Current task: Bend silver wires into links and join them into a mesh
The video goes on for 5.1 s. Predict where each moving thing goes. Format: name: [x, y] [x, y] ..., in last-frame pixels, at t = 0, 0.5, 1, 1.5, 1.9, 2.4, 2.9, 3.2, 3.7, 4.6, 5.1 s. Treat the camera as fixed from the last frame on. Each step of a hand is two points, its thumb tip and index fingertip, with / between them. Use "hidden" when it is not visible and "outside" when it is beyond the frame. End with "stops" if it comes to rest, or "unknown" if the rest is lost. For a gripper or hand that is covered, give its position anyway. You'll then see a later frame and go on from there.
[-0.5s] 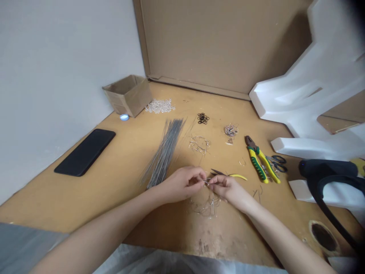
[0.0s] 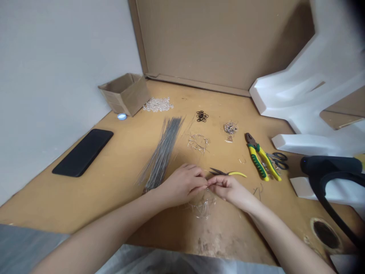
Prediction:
yellow-handled needle-nose pliers: [224, 174] [224, 174] [224, 174] [224, 174] [224, 174] [224, 174] [224, 174] [228, 177] [232, 173] [213, 182] [213, 183]
ring-shaped silver wire mesh: [204, 201] [203, 204] [204, 204] [203, 206] [203, 206] [204, 203] [201, 198] [198, 197] [194, 194] [191, 195] [191, 196]
left hand: [205, 186]/[204, 189] [200, 192]/[205, 190] [203, 188]/[202, 192] [202, 189]/[201, 192] [202, 193]/[202, 193] [203, 186]/[202, 191] [201, 175]/[201, 181] [198, 173]/[201, 179] [195, 171]/[198, 176] stops
right hand: [209, 189]/[205, 189] [210, 188]/[203, 189] [213, 189]/[206, 191] [208, 192]/[208, 193] [211, 195]/[208, 196] [210, 189]/[209, 191] [219, 180]/[215, 174] [236, 183]/[228, 169] [234, 175]/[231, 172] [219, 185]/[222, 189] [220, 185]/[222, 189]

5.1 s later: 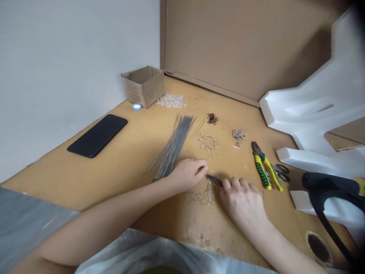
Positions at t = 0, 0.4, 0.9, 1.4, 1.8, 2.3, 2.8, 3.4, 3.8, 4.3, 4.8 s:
yellow-handled needle-nose pliers: [221, 183] [221, 183] [220, 183] [222, 183] [235, 179] [243, 180] stops
ring-shaped silver wire mesh: [200, 193] [200, 192] [200, 192] [201, 190] [201, 187] [200, 187] [202, 185] [199, 190] stops
left hand: [206, 169]/[206, 173] [206, 168]/[206, 173] [205, 168]/[205, 173] [206, 167]/[205, 172] [206, 168]/[205, 172] [200, 168]/[194, 168] [200, 169]/[197, 170] [203, 171]/[200, 173] [200, 172]/[197, 175] stops
right hand: [228, 186]/[228, 191] [228, 186]/[228, 191] [225, 187]/[227, 191] [228, 186]/[228, 189] [236, 183]/[235, 177] [210, 172]/[206, 171] [217, 173]/[213, 172] [214, 172]/[210, 168] [211, 172]/[207, 170] [212, 173]/[206, 171] [212, 171]/[207, 167]

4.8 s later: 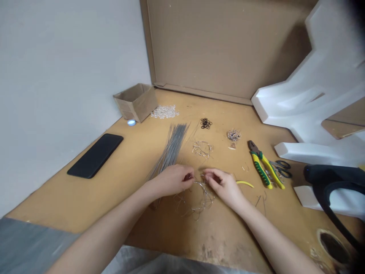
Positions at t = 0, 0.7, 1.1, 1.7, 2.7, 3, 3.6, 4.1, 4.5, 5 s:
short silver wire pieces: hidden hidden hidden hidden hidden [232, 158] [225, 163] [226, 164] [225, 164] [214, 154]
left hand: [193, 181]/[190, 184] [185, 152]/[176, 162] [182, 149]/[175, 159] [183, 153]/[185, 155] [221, 164]/[220, 165] [225, 171]/[224, 171] [228, 165]/[224, 163] [231, 160]/[224, 161] [231, 161]/[225, 162] [218, 152]/[210, 154]
right hand: [207, 177]/[202, 173] [208, 159]/[208, 162] [188, 155]/[190, 151] [230, 146]/[232, 147] [236, 162]/[233, 161] [232, 164]/[229, 163] [229, 166]/[227, 166] [226, 168]/[224, 168] [227, 167]/[223, 168] [240, 182]/[235, 170]

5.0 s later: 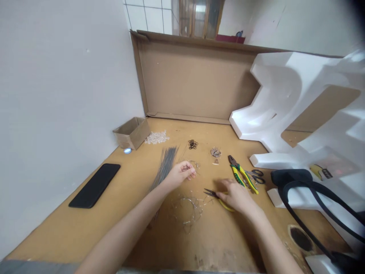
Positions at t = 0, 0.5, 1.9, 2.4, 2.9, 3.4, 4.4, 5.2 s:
yellow-handled needle-nose pliers: [217, 195] [220, 191] [198, 162] [199, 162] [199, 161] [205, 158] [209, 157] [207, 160]
short silver wire pieces: [195, 171] [193, 170] [183, 153] [185, 154] [186, 154] [179, 147] [193, 165] [196, 160]
left hand: [197, 169]/[193, 171] [186, 160]/[185, 163] [181, 151]/[180, 154] [183, 153]/[181, 155] [184, 152]/[182, 155] [175, 148]/[174, 150] [191, 157]/[187, 159] [183, 167]/[182, 167]
right hand: [219, 192]/[216, 182] [227, 200]/[219, 188] [193, 163]/[188, 164] [193, 163]/[187, 159] [193, 162]/[187, 160] [200, 159]/[195, 158] [198, 165]/[201, 161] [198, 170]/[197, 164]

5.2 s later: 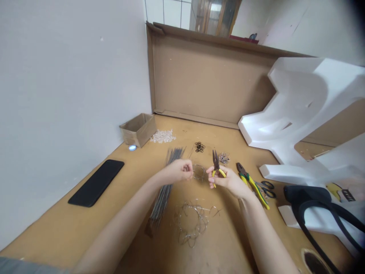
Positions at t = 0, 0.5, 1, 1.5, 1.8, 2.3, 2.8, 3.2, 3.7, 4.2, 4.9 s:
yellow-handled needle-nose pliers: [217, 167] [214, 167] [214, 168] [219, 165] [220, 165] [220, 162] [207, 169] [206, 169] [205, 168] [205, 170] [206, 172]
short silver wire pieces: [208, 168] [204, 169] [205, 169] [209, 168] [210, 168] [209, 159] [195, 166] [195, 168] [194, 169] [195, 169] [188, 172]
left hand: [193, 174]/[191, 173] [197, 177]/[195, 177] [193, 183]/[191, 182] [187, 173]/[190, 174] [183, 185]/[184, 190] [186, 175]/[187, 177] [199, 177]/[195, 177] [198, 177]/[195, 178] [196, 176]/[192, 177] [142, 172]/[140, 170] [181, 165]/[180, 167]
right hand: [210, 179]/[208, 172] [209, 180]/[207, 174] [209, 181]/[208, 175] [214, 177]/[212, 172] [214, 178]/[213, 172] [211, 174]/[210, 168] [199, 180]/[199, 174] [198, 181]/[197, 174] [197, 181]/[197, 174] [197, 182]/[198, 177] [201, 178]/[200, 180]

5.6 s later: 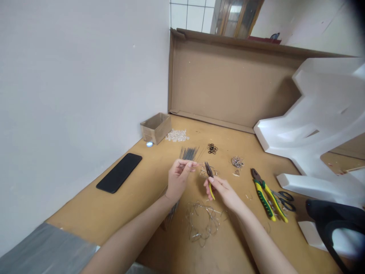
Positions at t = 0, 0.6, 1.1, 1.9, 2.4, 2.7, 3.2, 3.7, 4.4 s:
yellow-handled needle-nose pliers: [210, 174] [210, 174] [210, 175] [208, 176] [217, 181] [214, 181] [213, 183] [214, 178] [218, 175]
short silver wire pieces: [200, 164] [201, 167] [202, 167] [202, 167] [208, 184] [202, 179] [201, 179] [205, 173] [206, 173]
left hand: [191, 163]/[191, 165] [193, 166]/[193, 167] [195, 168]/[194, 168] [196, 166]/[197, 167] [207, 194]/[202, 201] [200, 181]/[200, 185] [206, 184]/[208, 184] [205, 179]/[204, 181] [203, 177]/[205, 178]
right hand: [210, 178]/[205, 186] [210, 178]/[205, 186] [210, 178]/[207, 187] [211, 178]/[204, 188] [215, 182]/[209, 178] [217, 184]/[210, 181] [213, 185]/[210, 187] [212, 180]/[211, 181] [215, 177]/[214, 177]

